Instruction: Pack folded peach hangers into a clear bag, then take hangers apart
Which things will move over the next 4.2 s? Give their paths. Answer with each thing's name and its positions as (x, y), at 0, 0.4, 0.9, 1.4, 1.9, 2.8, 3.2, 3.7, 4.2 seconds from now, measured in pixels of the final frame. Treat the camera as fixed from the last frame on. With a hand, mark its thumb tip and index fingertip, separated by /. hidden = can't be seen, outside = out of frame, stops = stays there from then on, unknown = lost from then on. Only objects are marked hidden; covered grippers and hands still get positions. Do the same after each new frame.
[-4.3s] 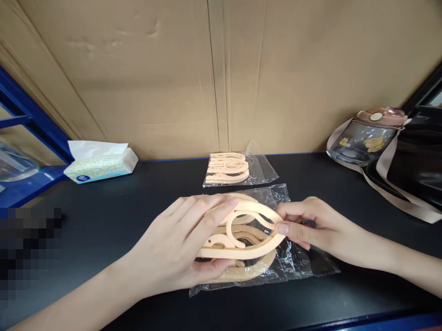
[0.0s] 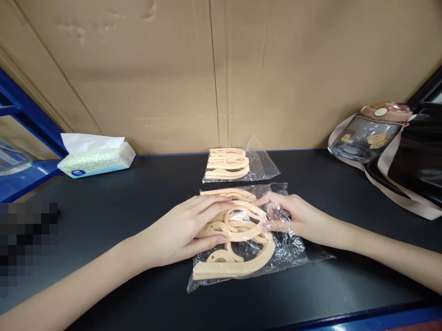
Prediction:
clear plastic bag: (252, 236) (253, 236) (252, 235) (252, 236) (254, 235) (253, 237) (258, 235) (260, 232) (264, 236)
bunch of folded peach hangers: (233, 239) (233, 239) (233, 239) (233, 239) (233, 239) (233, 239) (239, 230) (237, 224) (240, 221)
left hand: (227, 241)/(239, 207) (228, 240)/(240, 207) (227, 246)/(242, 206) (226, 246)/(242, 205) (227, 247)/(241, 207) (228, 249)/(243, 210) (254, 269)/(264, 221) (277, 278)/(280, 237) (273, 286)/(289, 259)
right hand: (261, 226)/(253, 211) (260, 225)/(254, 210) (262, 225)/(250, 207) (263, 223)/(250, 207) (285, 188)/(283, 190) (266, 207)/(266, 215) (266, 206)/(268, 211) (276, 186)/(278, 178) (277, 186)/(266, 178)

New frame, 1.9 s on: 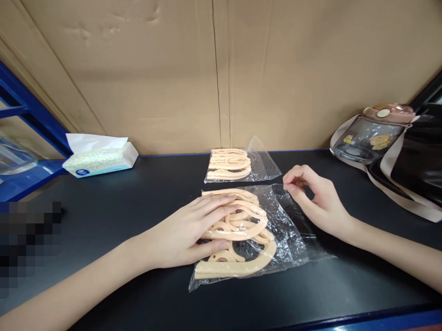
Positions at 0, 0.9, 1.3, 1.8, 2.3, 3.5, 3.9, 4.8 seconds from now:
clear plastic bag: (256, 235) (255, 237) (259, 236) (262, 232) (265, 236) (247, 234) (245, 229) (247, 233)
bunch of folded peach hangers: (235, 239) (235, 239) (241, 230) (239, 224) (241, 221) (241, 223) stops
left hand: (229, 247)/(243, 207) (229, 249)/(245, 211) (255, 269)/(266, 221) (279, 278)/(281, 237) (274, 286)/(291, 259) (279, 297)/(291, 263) (285, 290)/(311, 291) (279, 303)/(263, 296)
right hand: (287, 189)/(284, 191) (268, 207)/(268, 215) (268, 206)/(269, 212) (277, 187)/(279, 178) (279, 186)/(268, 179) (272, 231)/(248, 205) (270, 246)/(246, 208) (266, 245)/(245, 205)

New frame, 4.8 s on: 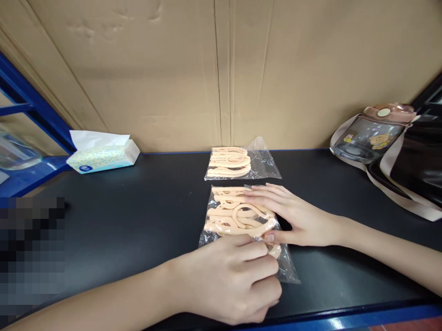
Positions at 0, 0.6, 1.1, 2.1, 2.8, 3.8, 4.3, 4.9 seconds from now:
clear plastic bag: (245, 228) (244, 224) (244, 222) (256, 232) (252, 239) (254, 234) (263, 221) (239, 151)
clear plastic bag: (244, 162) (244, 162) (244, 162) (244, 162) (240, 155) (228, 164) (233, 158) (231, 176)
bunch of folded peach hangers: (239, 221) (238, 216) (239, 213) (253, 221) (248, 236) (250, 231) (258, 216) (236, 149)
left hand: (275, 295)/(259, 289) (271, 267)/(273, 260) (269, 266)/(284, 248) (276, 282)/(292, 267) (274, 171)/(292, 170) (236, 154)/(236, 159) (228, 174)/(236, 164) (226, 178)/(231, 166)
right hand: (263, 240)/(243, 202) (265, 229)/(244, 200) (263, 209)/(251, 192) (262, 207)/(257, 201) (262, 202)/(259, 201) (263, 202)/(262, 203) (271, 189)/(259, 185) (251, 132)/(245, 134)

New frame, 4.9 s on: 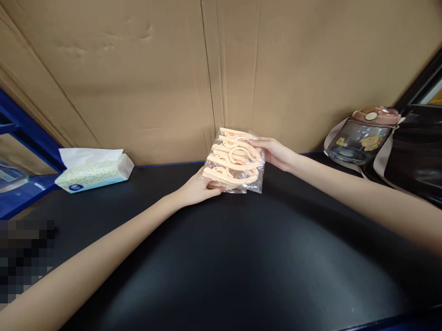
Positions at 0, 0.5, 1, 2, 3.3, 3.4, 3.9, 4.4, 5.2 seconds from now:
clear plastic bag: (236, 161) (220, 159) (229, 169) (231, 168) (231, 168) (231, 168) (233, 166) (229, 156) (281, 158)
bunch of folded peach hangers: (233, 159) (219, 160) (227, 169) (228, 166) (228, 166) (228, 166) (228, 166) (227, 156) (251, 238)
left hand: (225, 189)/(229, 176) (208, 174)/(216, 163) (228, 190)/(219, 159) (248, 246)/(241, 210) (240, 238)/(230, 205) (239, 234)/(233, 209) (207, 151)/(204, 157) (211, 150)/(210, 146) unknown
right hand: (247, 142)/(241, 143) (232, 155)/(237, 157) (232, 154)/(234, 149) (248, 246)/(236, 207) (249, 243)/(239, 208) (249, 242)/(238, 210) (258, 157)/(253, 157) (233, 151)/(233, 156) (249, 219)/(243, 199)

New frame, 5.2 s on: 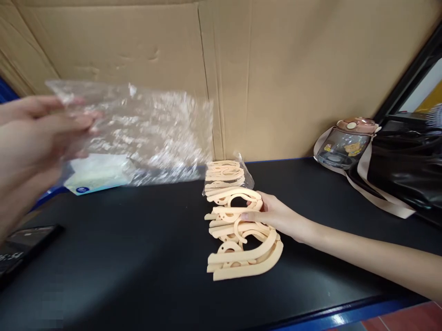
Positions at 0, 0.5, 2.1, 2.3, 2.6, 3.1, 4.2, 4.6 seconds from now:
clear plastic bag: (272, 163) (308, 165) (303, 170) stops
clear plastic bag: (229, 175) (229, 175) hidden (233, 102) (298, 163) (272, 142) stops
bunch of folded peach hangers: (243, 234) (235, 230) stops
bunch of folded peach hangers: (224, 174) (224, 174) (244, 205) (239, 229) (237, 235) (225, 219) stops
peach folding hanger: hidden hidden hidden hidden hidden (243, 172) (256, 146) (228, 129)
peach hanger end piece with clip: hidden hidden hidden hidden hidden hidden (201, 157) (192, 153)
right hand: (240, 216)/(236, 199) (253, 210)/(260, 207) (245, 188)/(246, 179) (238, 203)/(238, 185) (240, 196)/(240, 190) (238, 137)/(241, 144) (234, 137)/(231, 141) (250, 102)/(251, 105)

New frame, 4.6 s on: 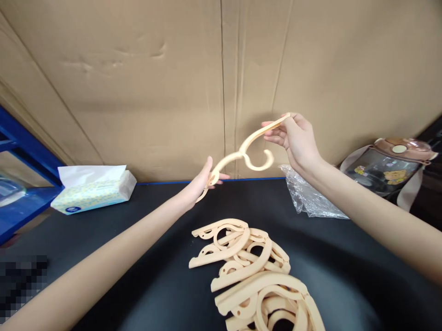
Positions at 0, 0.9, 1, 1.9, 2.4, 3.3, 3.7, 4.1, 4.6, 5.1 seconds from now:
peach folding hanger: (247, 147) (247, 176) (231, 185) (265, 220) (255, 152) (293, 199) (283, 192) (255, 167) (245, 177) (273, 169)
curved peach hanger arm: hidden (273, 199) (258, 175) (262, 193) stops
peach hanger hook: hidden hidden hidden hidden (229, 157) (246, 178) (232, 189) stops
peach hanger end piece with clip: hidden hidden hidden hidden hidden hidden hidden (223, 191) (233, 186) (195, 192)
left hand: (215, 161)/(226, 180) (247, 167)/(231, 188) (246, 169)/(236, 189) (267, 217)/(260, 221) (253, 160)/(249, 167) (252, 166)/(254, 180) (243, 179)/(236, 187) (239, 172)/(237, 180) (237, 177)/(241, 185) (206, 178)/(203, 183)
right hand: (280, 117)/(282, 121) (253, 178)/(249, 178) (256, 177)/(258, 180) (272, 187)/(264, 190) (256, 140)/(247, 140) (257, 164)/(252, 167) (276, 146)/(272, 146) (275, 167)/(273, 163) (259, 183)/(249, 183) (261, 155)/(259, 160)

